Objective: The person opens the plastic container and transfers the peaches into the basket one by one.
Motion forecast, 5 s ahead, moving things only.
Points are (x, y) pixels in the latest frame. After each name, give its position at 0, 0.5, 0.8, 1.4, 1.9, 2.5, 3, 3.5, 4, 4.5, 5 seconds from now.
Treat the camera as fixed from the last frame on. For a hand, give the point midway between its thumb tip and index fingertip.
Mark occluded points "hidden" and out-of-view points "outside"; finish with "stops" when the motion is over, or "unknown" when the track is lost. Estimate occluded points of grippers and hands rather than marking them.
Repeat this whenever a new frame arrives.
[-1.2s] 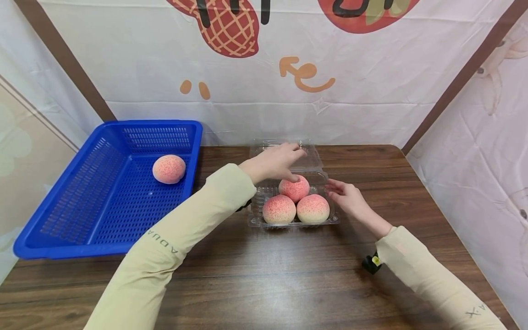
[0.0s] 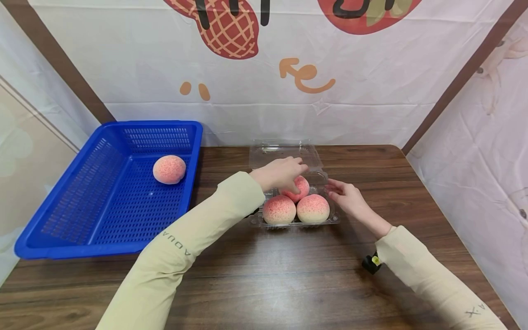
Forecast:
pink and cream peach: (295, 188) (295, 188) (295, 187) (294, 191) (294, 191) (293, 189) (293, 187) (291, 183) (289, 181) (284, 178) (280, 176)
left hand: (291, 182) (291, 185) (292, 187) (290, 193) (290, 194) (290, 190) (289, 186) (286, 183) (284, 182) (280, 181) (275, 178)

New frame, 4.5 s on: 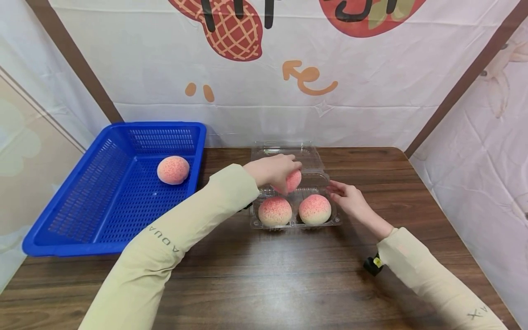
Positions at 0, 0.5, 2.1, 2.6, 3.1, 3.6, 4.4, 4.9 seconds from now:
pink and cream peach: (287, 179) (282, 177) (266, 171) (261, 168) (255, 165) (248, 162) (242, 158) (235, 155)
left hand: (282, 181) (278, 178) (263, 173) (258, 171) (252, 167) (246, 164) (240, 160) (233, 156)

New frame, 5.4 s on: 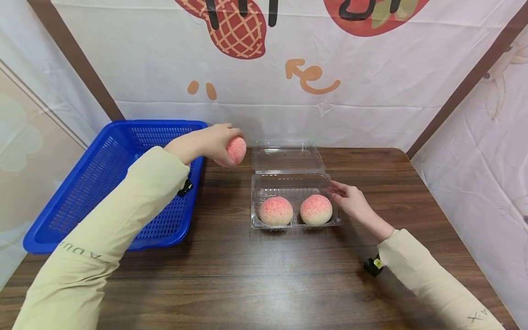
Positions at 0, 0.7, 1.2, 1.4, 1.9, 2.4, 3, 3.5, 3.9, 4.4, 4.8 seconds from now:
pink and cream peach: (231, 150) (219, 146) (210, 143) (207, 143) (197, 139) (188, 139) (178, 139) (168, 139) (163, 139) (158, 140) (154, 141)
left hand: (228, 151) (217, 146) (208, 143) (205, 143) (195, 139) (187, 138) (177, 137) (168, 137) (163, 137) (156, 137) (153, 137)

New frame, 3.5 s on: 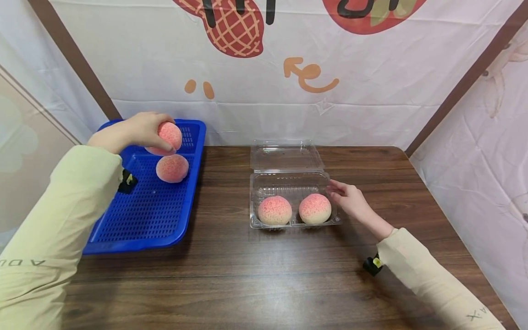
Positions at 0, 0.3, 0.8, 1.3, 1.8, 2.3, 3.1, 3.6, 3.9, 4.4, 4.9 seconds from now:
pink and cream peach: (165, 138) (160, 138) (154, 140) (151, 140) (145, 143) (139, 150) (142, 163) (142, 169) stops
left hand: (165, 137) (160, 137) (153, 137) (149, 137) (141, 139) (136, 145) (140, 159) (136, 163) unknown

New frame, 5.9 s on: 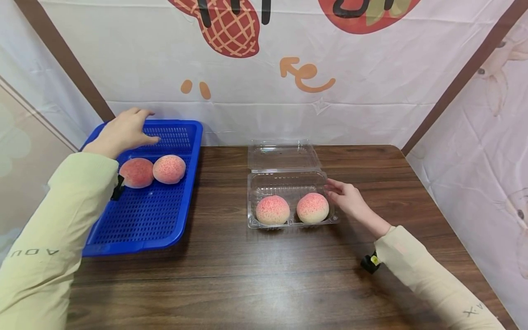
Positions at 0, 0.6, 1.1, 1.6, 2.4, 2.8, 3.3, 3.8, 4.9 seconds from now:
left hand: (148, 126) (154, 125) (162, 126) (168, 127) (181, 132) (187, 134) (196, 135) (205, 138) (224, 146)

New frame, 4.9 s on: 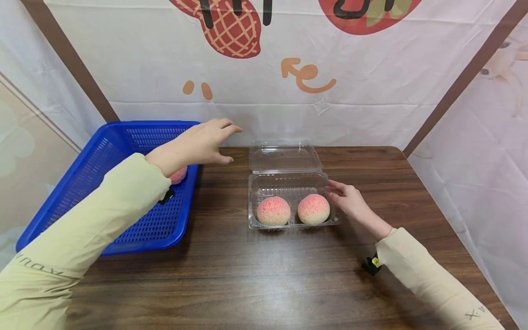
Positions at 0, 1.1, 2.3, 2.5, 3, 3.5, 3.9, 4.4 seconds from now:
left hand: (227, 146) (244, 154) (256, 165) (257, 167) (261, 174) (264, 181) (267, 186) (268, 191)

